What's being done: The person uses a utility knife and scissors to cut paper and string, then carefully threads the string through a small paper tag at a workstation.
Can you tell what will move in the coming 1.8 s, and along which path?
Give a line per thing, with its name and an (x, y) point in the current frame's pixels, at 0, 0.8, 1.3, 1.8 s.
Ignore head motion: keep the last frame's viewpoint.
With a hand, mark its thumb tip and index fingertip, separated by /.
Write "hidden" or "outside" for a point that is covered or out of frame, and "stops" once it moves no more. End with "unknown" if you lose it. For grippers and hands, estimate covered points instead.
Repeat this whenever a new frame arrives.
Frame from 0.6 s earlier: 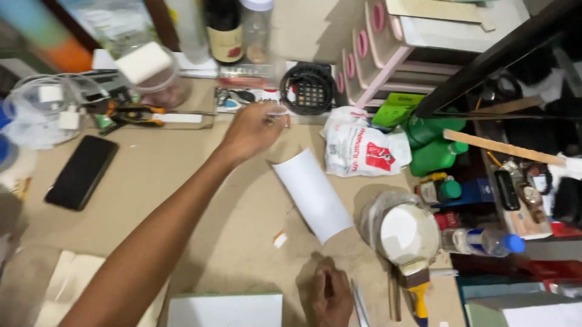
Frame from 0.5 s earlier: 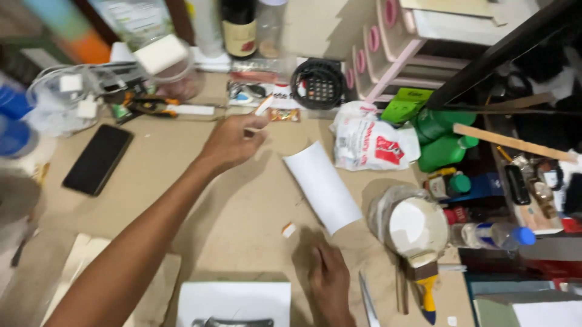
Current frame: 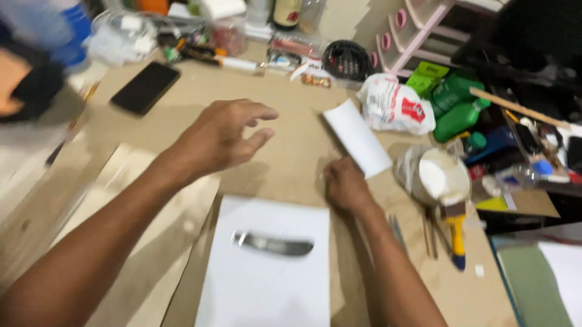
left hand: (270, 136)/(277, 118) outside outside outside
right hand: (333, 176)/(330, 176) outside outside outside

